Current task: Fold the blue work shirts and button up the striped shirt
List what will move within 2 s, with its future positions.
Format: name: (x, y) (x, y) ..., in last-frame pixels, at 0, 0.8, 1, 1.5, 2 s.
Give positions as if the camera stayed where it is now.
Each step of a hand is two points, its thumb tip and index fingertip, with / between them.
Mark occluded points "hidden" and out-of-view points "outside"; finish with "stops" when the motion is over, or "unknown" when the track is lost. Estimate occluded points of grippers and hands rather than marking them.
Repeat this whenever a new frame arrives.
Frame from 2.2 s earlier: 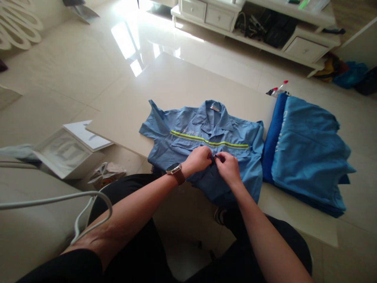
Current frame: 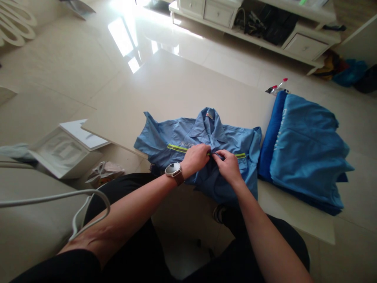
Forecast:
left hand: (206, 155)/(208, 155) (208, 155)/(203, 158) (203, 158)/(200, 156) (203, 160)/(200, 157) (201, 157)/(202, 153)
right hand: (213, 154)/(212, 156) (215, 150)/(215, 158) (215, 154)/(214, 157) (212, 160)/(212, 155) (203, 169)/(210, 153)

